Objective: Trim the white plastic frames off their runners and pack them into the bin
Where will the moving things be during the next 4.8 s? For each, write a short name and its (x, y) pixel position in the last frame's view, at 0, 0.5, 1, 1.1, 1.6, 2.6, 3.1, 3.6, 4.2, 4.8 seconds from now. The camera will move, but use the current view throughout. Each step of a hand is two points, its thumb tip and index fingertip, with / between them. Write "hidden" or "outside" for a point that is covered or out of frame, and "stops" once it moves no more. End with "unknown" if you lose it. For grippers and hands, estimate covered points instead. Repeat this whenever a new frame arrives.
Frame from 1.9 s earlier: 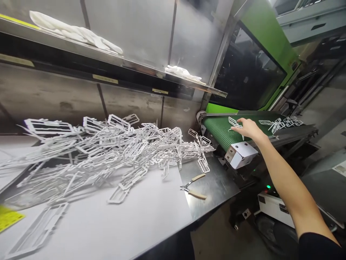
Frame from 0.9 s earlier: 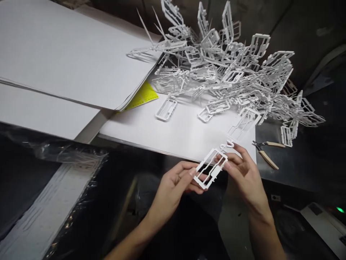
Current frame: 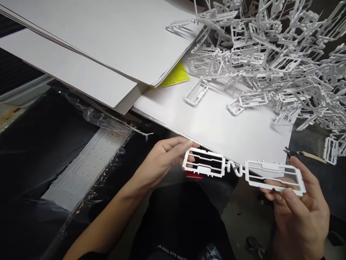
white plastic frame: (204, 163) (212, 164) (213, 164) (212, 163) (213, 165) (195, 164) (204, 155) (207, 165) (218, 151) (215, 154)
white plastic frame: (275, 177) (287, 186) (285, 183) (284, 183) (284, 183) (264, 187) (276, 185) (276, 198) (267, 154) (290, 144)
white plastic runner: (235, 168) (246, 173) (246, 171) (245, 171) (246, 172) (226, 173) (236, 165) (237, 178) (249, 152) (250, 150)
cutters with beige handles: (303, 156) (303, 156) (303, 156) (303, 156) (303, 156) (303, 156) (303, 156) (303, 156) (303, 156) (268, 194)
left hand: (194, 143)/(198, 148) (197, 147)/(202, 145) (193, 143)/(201, 145) (193, 143)/(201, 145) (194, 144)/(202, 148) (189, 144)/(178, 166) (194, 146)/(190, 152) (210, 163)/(201, 143) (206, 156)/(206, 135) (205, 157)/(201, 143)
right hand: (281, 182)/(293, 161) (290, 190)/(305, 170) (287, 187)/(300, 168) (288, 188)/(303, 169) (285, 188)/(298, 168) (288, 211)/(296, 176) (283, 190)/(296, 178) unknown

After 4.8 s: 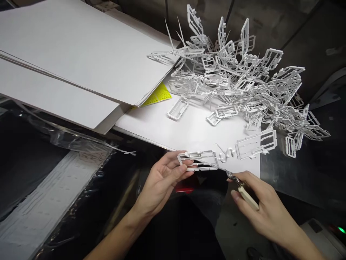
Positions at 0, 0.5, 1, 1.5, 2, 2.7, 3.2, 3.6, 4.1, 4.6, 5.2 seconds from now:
white plastic frame: (198, 161) (202, 167) (202, 167) (197, 151) (181, 140) stops
white plastic frame: (256, 144) (271, 154) (275, 154) (260, 157) (260, 157) (260, 157) (260, 157) (260, 157) (241, 162) (222, 159) (220, 168)
white plastic runner: (227, 154) (234, 164) (236, 165) (245, 170) (254, 176) (254, 176) (254, 176) (254, 176) (256, 188) (245, 140) (249, 159)
cutters with beige handles: (242, 189) (239, 188) (239, 187) (236, 171) (299, 171) (235, 171) (247, 188) (307, 185) (282, 165) (270, 180) (258, 185)
left hand: (188, 165)/(184, 153) (192, 168)/(188, 157) (194, 168)/(190, 159) (189, 155)/(182, 147) (181, 151)/(179, 146) (221, 176)/(229, 177) (241, 197)/(237, 212) (235, 180)/(235, 190) (219, 155)/(223, 180) (218, 162)/(216, 167) (211, 169)/(213, 171)
right hand: (236, 189)/(231, 185) (231, 188)/(228, 178) (230, 183)/(230, 180) (228, 170)/(234, 180) (295, 164)/(282, 167) (248, 175)/(244, 192) (251, 197)/(243, 187) (275, 173)/(286, 184) (253, 169)/(269, 174) (267, 185)/(253, 178) (249, 184)/(244, 175)

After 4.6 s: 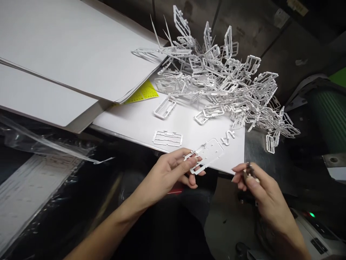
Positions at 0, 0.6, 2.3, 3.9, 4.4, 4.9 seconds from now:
white plastic frame: (207, 155) (204, 163) (197, 159) hidden hidden (176, 135)
white plastic runner: (228, 137) (231, 155) (247, 137) hidden hidden hidden
cutters with beige handles: (250, 173) (240, 179) (244, 165) (260, 162) stops
pair of white plastic frames on a runner: hidden hidden hidden outside outside (315, 147)
left hand: (202, 158)/(201, 164) (196, 164)/(198, 167) (194, 160)/(193, 161) unknown
right hand: (246, 176)/(235, 171) (231, 177)/(227, 169) (236, 163)/(237, 161) unknown

